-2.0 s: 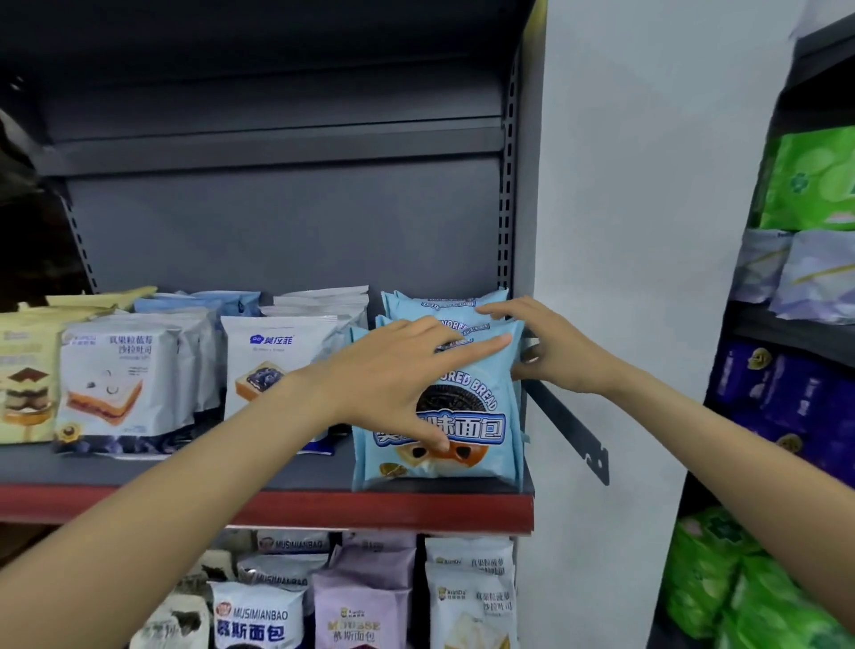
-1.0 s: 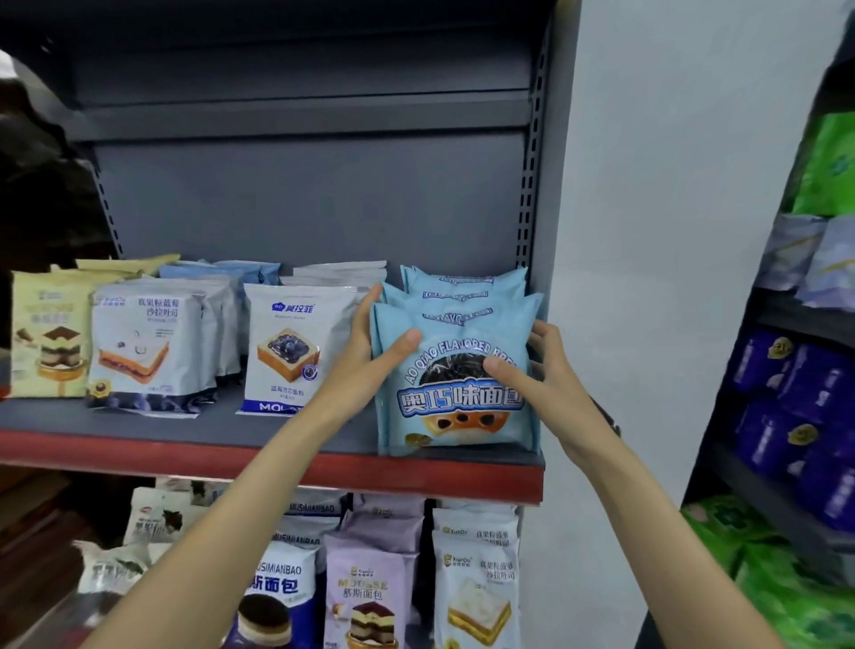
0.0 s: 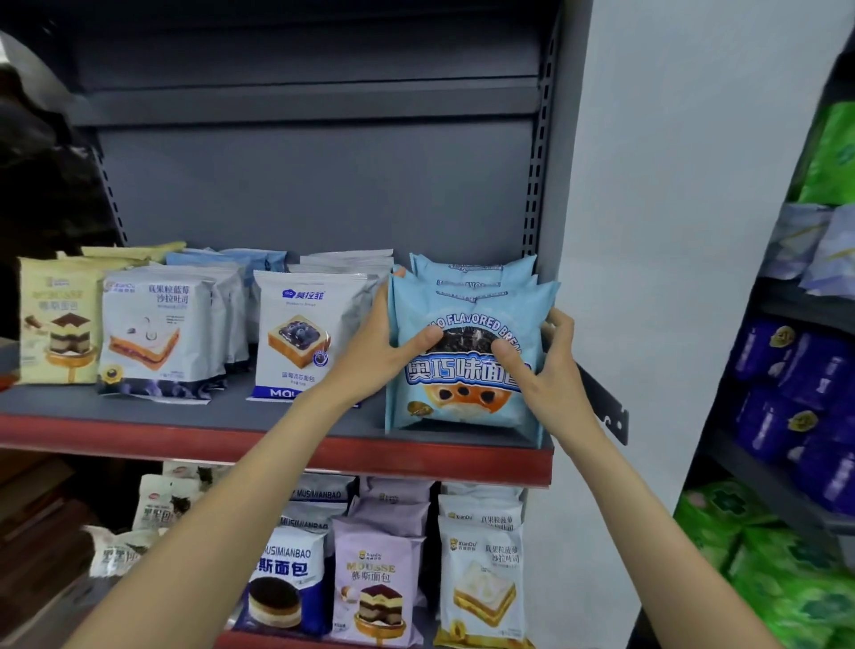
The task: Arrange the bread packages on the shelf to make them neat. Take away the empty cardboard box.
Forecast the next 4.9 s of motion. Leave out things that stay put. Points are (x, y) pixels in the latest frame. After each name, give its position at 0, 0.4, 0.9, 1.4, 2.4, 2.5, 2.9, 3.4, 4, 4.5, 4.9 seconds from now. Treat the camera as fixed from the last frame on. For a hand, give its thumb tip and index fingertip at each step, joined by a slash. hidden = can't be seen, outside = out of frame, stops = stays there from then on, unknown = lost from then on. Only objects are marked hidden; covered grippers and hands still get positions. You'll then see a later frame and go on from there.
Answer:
left hand: (448, 319)/(409, 269) (442, 335)/(399, 268) (462, 349)/(441, 243) (474, 358)/(458, 287) (462, 370)/(459, 304) (461, 364)/(464, 299) (455, 308)/(468, 267) (463, 322)/(389, 253) (452, 323)/(378, 250) (375, 303)/(371, 276) (318, 539)/(330, 533)
right hand: (496, 343)/(529, 304) (496, 342)/(533, 301) (511, 225)/(481, 245) (470, 254)/(458, 282) (453, 303)/(448, 285) (453, 303)/(447, 286) (494, 306)/(478, 272) (491, 314)/(546, 255) (498, 313)/(560, 258) (505, 333)/(525, 292) (431, 621)/(444, 584)

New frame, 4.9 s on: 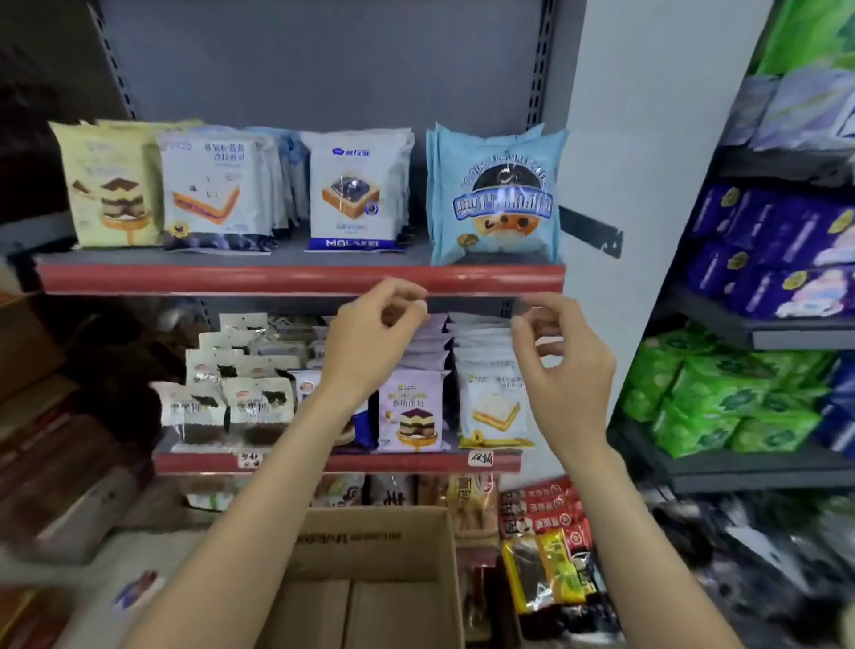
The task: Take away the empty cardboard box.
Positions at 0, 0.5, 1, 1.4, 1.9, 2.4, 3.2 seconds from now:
empty brown cardboard box: (358, 595) (358, 595) outside outside outside hidden outside
left hand: (421, 299)/(430, 294) outside outside outside outside unknown
right hand: (519, 314)/(523, 299) outside outside outside outside outside outside

